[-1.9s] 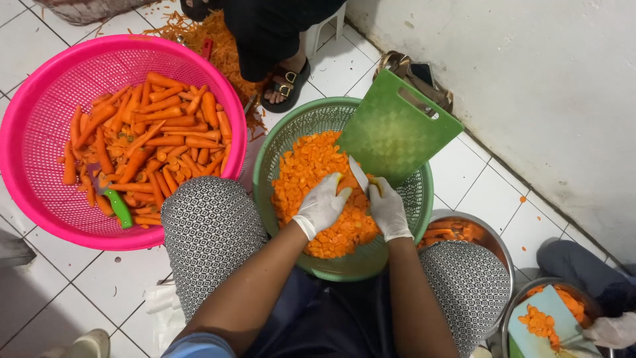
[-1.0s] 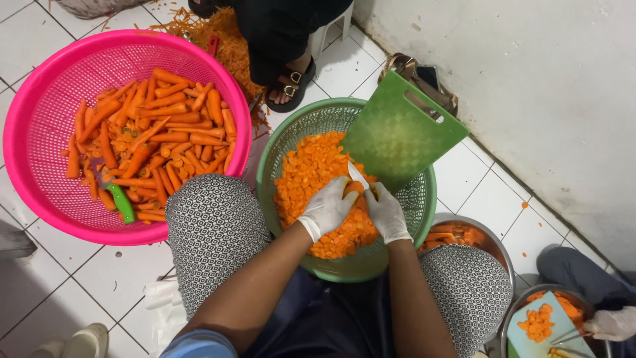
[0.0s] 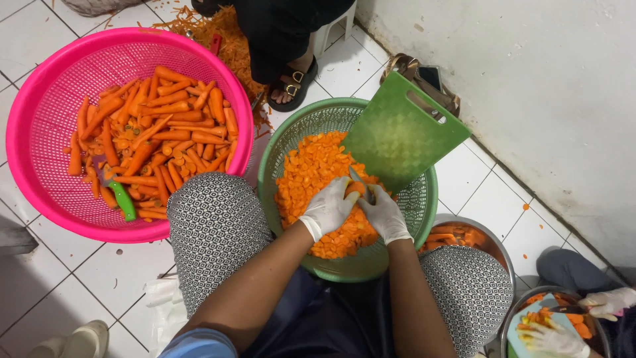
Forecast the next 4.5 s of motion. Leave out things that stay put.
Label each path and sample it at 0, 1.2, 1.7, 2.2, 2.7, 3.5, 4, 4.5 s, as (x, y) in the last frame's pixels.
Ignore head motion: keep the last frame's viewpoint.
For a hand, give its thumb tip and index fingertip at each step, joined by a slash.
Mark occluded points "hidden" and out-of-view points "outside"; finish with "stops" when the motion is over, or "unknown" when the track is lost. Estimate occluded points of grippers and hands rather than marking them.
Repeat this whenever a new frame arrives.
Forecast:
right hand: (355, 200)/(363, 190) (367, 199)/(363, 190) (367, 195)/(363, 191) (368, 195)/(364, 191) (369, 188)/(366, 187) (366, 189)/(366, 183) (367, 187)/(365, 180) (369, 183)/(365, 179)

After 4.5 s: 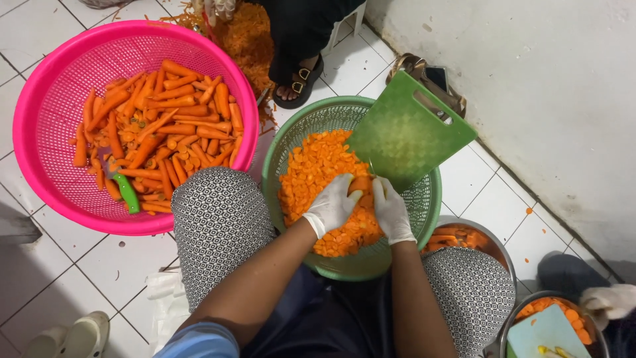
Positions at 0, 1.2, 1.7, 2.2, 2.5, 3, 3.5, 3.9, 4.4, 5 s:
small knife with yellow handle: (374, 178) (364, 180) (370, 178) (362, 180) (364, 179) (369, 177) (361, 179) (362, 180) (371, 176) (361, 181)
peeled carrot piece: (361, 185) (350, 178) (359, 187) (349, 178) (353, 179) (361, 190) (353, 182) (356, 188) (359, 177) (355, 181)
right hand: (373, 180)/(369, 177) (365, 185)/(372, 156) (373, 184)/(371, 178) (367, 187)/(369, 161) (368, 186)/(370, 162) (373, 183)/(370, 181) (367, 186)/(365, 163) (365, 186)/(362, 181) (377, 185)/(373, 166) (364, 187)/(368, 165)

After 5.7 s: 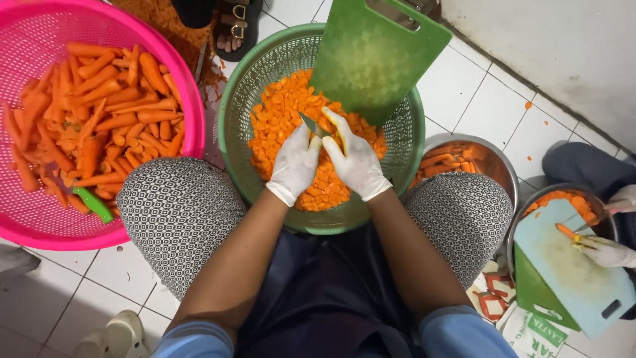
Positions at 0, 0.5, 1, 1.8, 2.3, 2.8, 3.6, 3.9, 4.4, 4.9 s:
peeled carrot piece: (313, 135) (316, 138) (325, 142) (314, 131) (313, 138) (324, 142) (328, 149) (312, 140) (322, 144) (313, 143)
left hand: (321, 138)/(320, 131) (325, 140)/(319, 129) (335, 150)/(325, 130) (325, 137)/(310, 124) (315, 141)/(322, 137) (329, 148)/(330, 137) (336, 155)/(332, 141) (311, 142)/(317, 143) (326, 148)/(325, 136) (318, 143)/(318, 141)
right hand: (325, 140)/(322, 108) (326, 137)/(325, 116) (332, 131)/(334, 125) (334, 130)/(330, 112) (320, 143)/(321, 108) (328, 135)/(330, 125) (327, 134)/(333, 133) (319, 145)/(318, 111) (321, 138)/(328, 127) (317, 145)/(320, 117)

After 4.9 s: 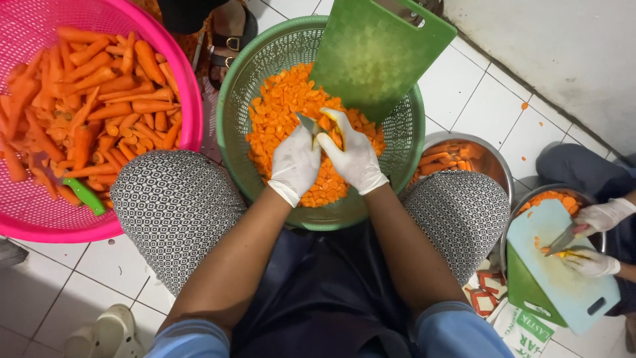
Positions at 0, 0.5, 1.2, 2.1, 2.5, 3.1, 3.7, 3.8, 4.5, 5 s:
left hand: (319, 137)/(319, 136) (323, 139)/(318, 129) (319, 140)/(324, 131) (332, 144)/(324, 129) (318, 142)/(318, 130) (319, 139)/(317, 127) (319, 131)/(318, 123) (319, 132)/(317, 119) (319, 130)/(318, 120) (326, 135)/(326, 129)
right hand: (319, 139)/(322, 111) (325, 137)/(326, 110) (319, 137)/(325, 115) (325, 131)/(330, 120) (320, 140)/(323, 109) (321, 138)/(324, 110) (324, 134)/(326, 103) (322, 136)/(322, 102) (322, 132)/(324, 106) (328, 128)/(330, 115)

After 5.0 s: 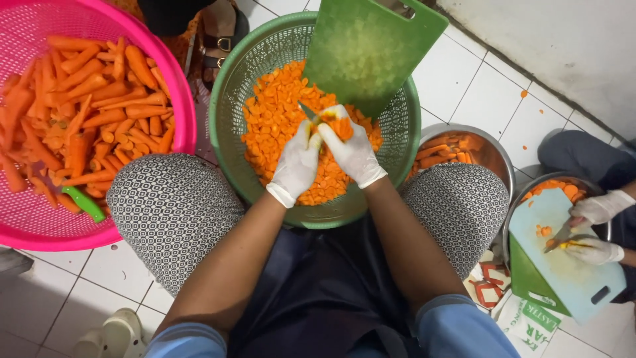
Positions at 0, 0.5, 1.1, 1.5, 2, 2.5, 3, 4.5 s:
small knife with yellow handle: (316, 119) (316, 119) (317, 118) (311, 124) (315, 122) (324, 118) (328, 117) (311, 123)
left hand: (319, 133)/(319, 127) (321, 134)/(324, 131) (314, 128)/(309, 123) (314, 129)/(317, 128) (319, 135)/(316, 124) (333, 138)/(329, 132) (340, 139)/(335, 133) (311, 134)/(318, 128)
right hand: (321, 126)/(322, 113) (319, 126)/(321, 118) (320, 124)/(322, 96) (315, 133)/(317, 100) (321, 126)/(321, 111) (327, 122)/(328, 121) (330, 118)/(330, 124) (316, 132)/(317, 109)

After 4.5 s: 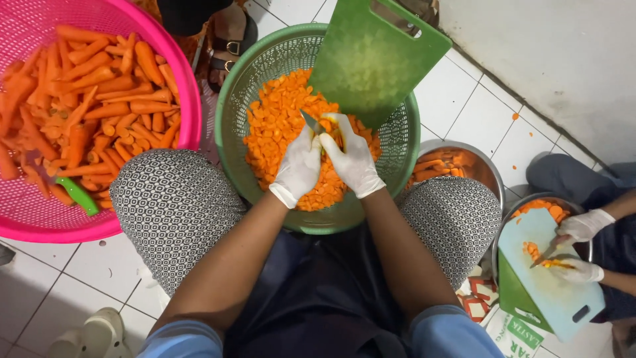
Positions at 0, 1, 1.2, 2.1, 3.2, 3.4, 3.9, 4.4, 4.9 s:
left hand: (317, 139)/(324, 134) (327, 140)/(331, 131) (327, 141)/(333, 139) (329, 144)/(332, 133) (316, 145)/(320, 135) (325, 148)/(326, 130) (315, 142)/(320, 135) (317, 142)/(320, 135) (330, 146)/(328, 130)
right hand: (322, 137)/(324, 116) (326, 133)/(329, 125) (327, 132)/(330, 128) (325, 135)/(329, 127) (319, 142)/(322, 114) (325, 136)/(330, 124) (318, 140)/(321, 115) (320, 140)/(324, 117) (323, 134)/(328, 128)

